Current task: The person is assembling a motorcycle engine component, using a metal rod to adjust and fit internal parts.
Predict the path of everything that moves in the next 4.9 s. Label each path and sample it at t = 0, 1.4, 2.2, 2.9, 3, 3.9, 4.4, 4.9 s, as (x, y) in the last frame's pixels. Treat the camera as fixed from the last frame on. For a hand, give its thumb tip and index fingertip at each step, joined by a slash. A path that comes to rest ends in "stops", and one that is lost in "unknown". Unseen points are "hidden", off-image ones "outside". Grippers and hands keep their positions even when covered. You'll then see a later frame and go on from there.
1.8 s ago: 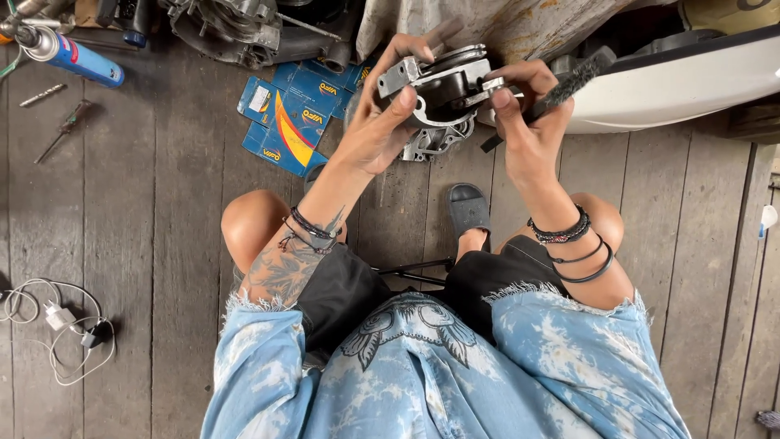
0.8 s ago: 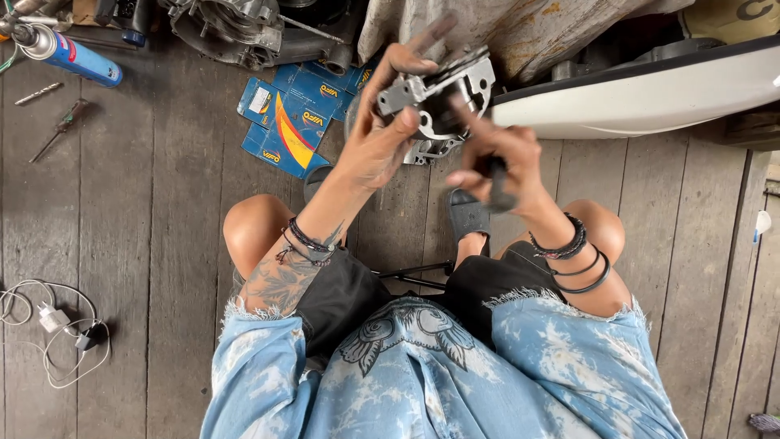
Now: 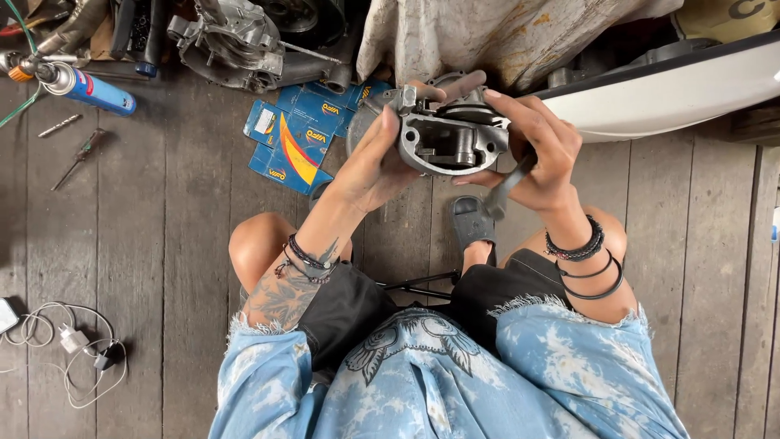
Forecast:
grey metal gear selector housing: (448, 134) (404, 184) (402, 177) (417, 144) (421, 136) (411, 171) (402, 175) (409, 171)
black wire brush: (509, 183) (458, 254) (487, 250) (503, 153) (504, 146) (467, 161) (479, 206) (468, 177)
left hand: (395, 120)/(445, 97) (386, 128)/(441, 156) (385, 111)/(430, 147) (388, 90)/(445, 105) (386, 95)/(442, 81) (395, 138)/(439, 119) (364, 112)/(431, 124) (376, 112)/(433, 123)
right hand: (457, 182)/(494, 98) (444, 221)/(446, 182) (439, 234)/(441, 193) (462, 168)/(453, 178) (464, 154)/(460, 167) (444, 216)/(449, 168) (434, 237)/(436, 156) (445, 214)/(446, 177)

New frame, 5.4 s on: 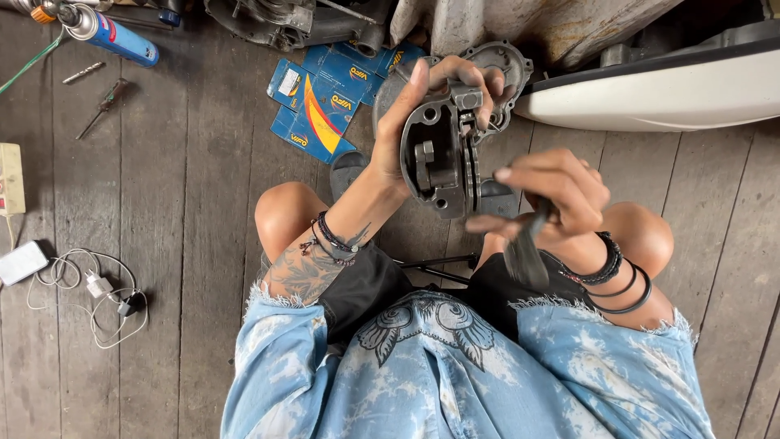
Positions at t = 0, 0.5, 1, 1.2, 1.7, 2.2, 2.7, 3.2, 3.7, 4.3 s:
grey metal gear selector housing: (441, 151) (452, 161) (470, 164) (440, 138) (449, 148) (444, 144) (447, 144) (455, 146) (449, 141) (440, 141)
black wire brush: (530, 238) (554, 231) (587, 182) (536, 183) (551, 163) (536, 158) (542, 152) (543, 137) (534, 138) (519, 131)
left hand: (418, 63)/(473, 92) (433, 81)/(485, 100) (457, 102)/(503, 111) (415, 63)/(467, 79) (430, 90)/(474, 93) (415, 80)/(462, 86) (422, 80)/(470, 88) (430, 80)/(476, 88) (432, 76)/(472, 84) (422, 73)/(455, 74)
right hand: (470, 223)/(501, 169) (482, 224)/(501, 197) (502, 204)/(528, 189) (474, 206)/(505, 192) (502, 200)/(514, 164) (492, 194)/(507, 166) (494, 195)/(506, 152) (497, 190)/(512, 148) (492, 193)/(506, 146) (483, 192)/(496, 135)

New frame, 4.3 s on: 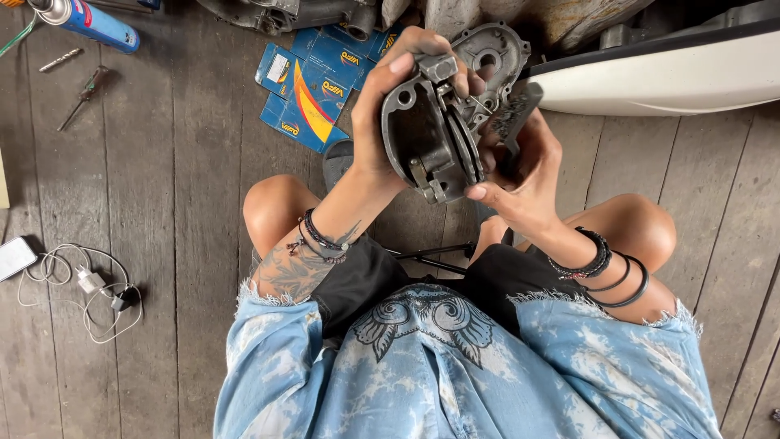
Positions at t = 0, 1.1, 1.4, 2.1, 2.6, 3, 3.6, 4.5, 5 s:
grey metal gear selector housing: (430, 134) (415, 104) (418, 104) (427, 132) (451, 146) (463, 144) (424, 79) (417, 122) (416, 133)
black wire brush: (514, 122) (473, 156) (486, 145) (560, 133) (534, 142) (539, 140) (517, 92) (546, 110) (584, 57)
left hand: (409, 62)/(445, 62) (385, 58)/(416, 31) (378, 59)/(411, 36) (417, 58)/(468, 2) (451, 71)/(475, 59) (450, 63)/(498, 95) (403, 34)/(435, 34) (382, 83)/(445, 77) (382, 103)/(447, 95)
right hand: (477, 187)/(490, 125) (480, 169)/(487, 153) (479, 157)/(492, 158) (498, 200)/(530, 103) (485, 200)/(500, 109) (489, 190)/(505, 110) (507, 93)/(514, 82) (528, 133)/(535, 104) (566, 75)/(572, 58)

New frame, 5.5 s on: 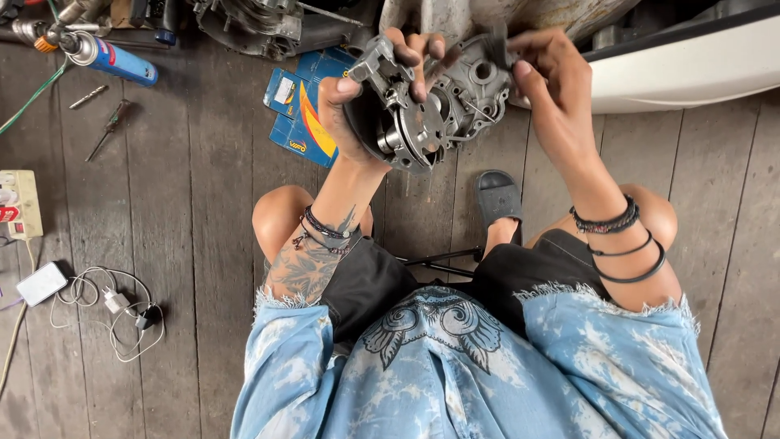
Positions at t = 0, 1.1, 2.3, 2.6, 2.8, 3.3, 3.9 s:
grey metal gear selector housing: (396, 112) (366, 76) (413, 129) (439, 176) (404, 195) (382, 230) (385, 212)
long steel nail-like rod: (479, 112) hidden hidden hidden outside (686, 277) (734, 212)
left hand: (357, 85)/(408, 63) (318, 38)/(365, 12) (299, 55)/outside (338, 137)/(419, 75) (295, 165)/(384, 103) (271, 255)/(350, 154) (273, 209)/(360, 131)
right hand: (522, 63)/(514, 55) (483, 110)/(486, 95) outside outside (742, 244)/(670, 197) (635, 234)/(626, 225) (671, 208)/(734, 178)

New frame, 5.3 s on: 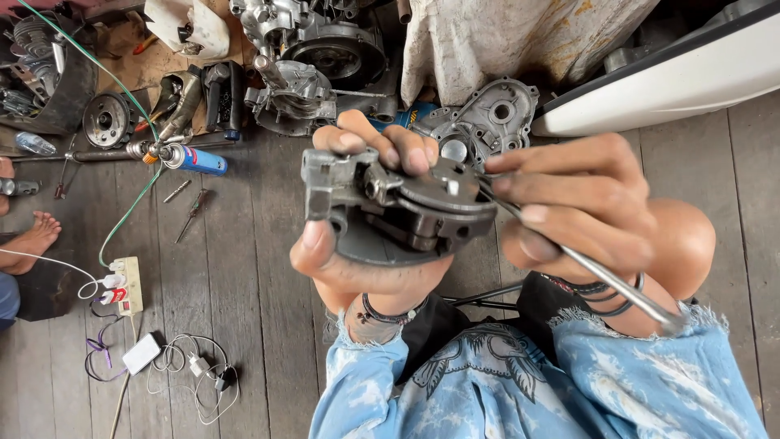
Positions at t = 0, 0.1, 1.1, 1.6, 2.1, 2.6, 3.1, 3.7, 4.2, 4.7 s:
grey metal gear selector housing: (396, 205) (411, 196) (416, 196) (422, 196) (403, 172) (426, 175) (417, 194) (445, 203) (436, 198) (426, 189)
long steel nail-like rod: (579, 257) (584, 225) (582, 104) (565, 94) (564, 144) (589, 79) (610, 129) (543, 123) (554, 109) (556, 119)
left hand: (317, 229)/(358, 157) (334, 208)/(368, 148) (343, 201)/(395, 144) (354, 198)/(407, 143) (326, 148)/(376, 104) (361, 146)/(417, 111) (338, 168)/(407, 133) (397, 203)/(446, 148) (365, 187)/(427, 143) (349, 166)/(415, 130)
right hand: (525, 246)/(520, 203) (528, 206)/(513, 190) (558, 121)/(543, 134) (549, 108)/(539, 121) (540, 151)/(518, 149) (583, 84)/(558, 101) (578, 143)/(557, 151) (539, 134)/(530, 146) (555, 119)/(532, 140) (558, 135)/(529, 150)

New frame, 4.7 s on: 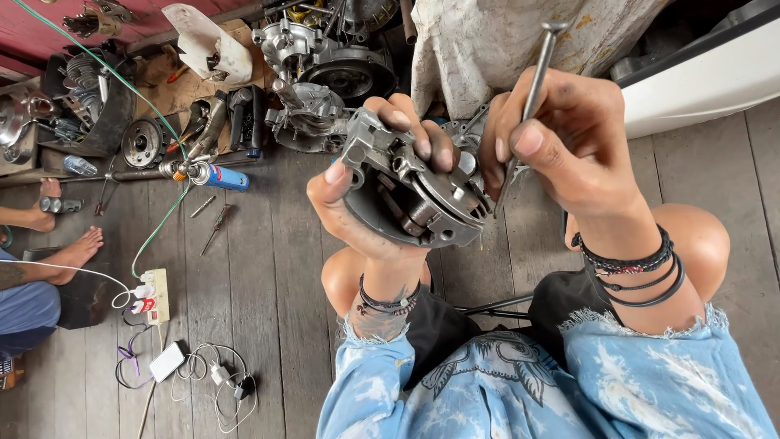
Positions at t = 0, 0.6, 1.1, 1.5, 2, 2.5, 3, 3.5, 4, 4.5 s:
long steel nail-like rod: (524, 119) (568, 109) (514, 129) (574, 130) (572, 115) (570, 121) (551, 128) (551, 136) (600, 159) (601, 136)
left hand: (342, 166)/(401, 134) (345, 168)/(403, 134) (341, 171)/(399, 137) (343, 167)/(401, 132) (344, 170)/(396, 134) (345, 171)/(394, 132) (344, 172)/(398, 135) (336, 160)/(394, 125) (334, 152)/(390, 119) (340, 165)/(385, 123)
right hand: (521, 132)/(506, 149) (554, 130)/(538, 140) (500, 142)/(498, 147) (545, 144)/(535, 144) (544, 134)/(529, 137) (540, 141)/(525, 147) (533, 139)/(524, 142) (534, 150)/(521, 154) (563, 163)/(538, 172) (561, 149)/(539, 159)

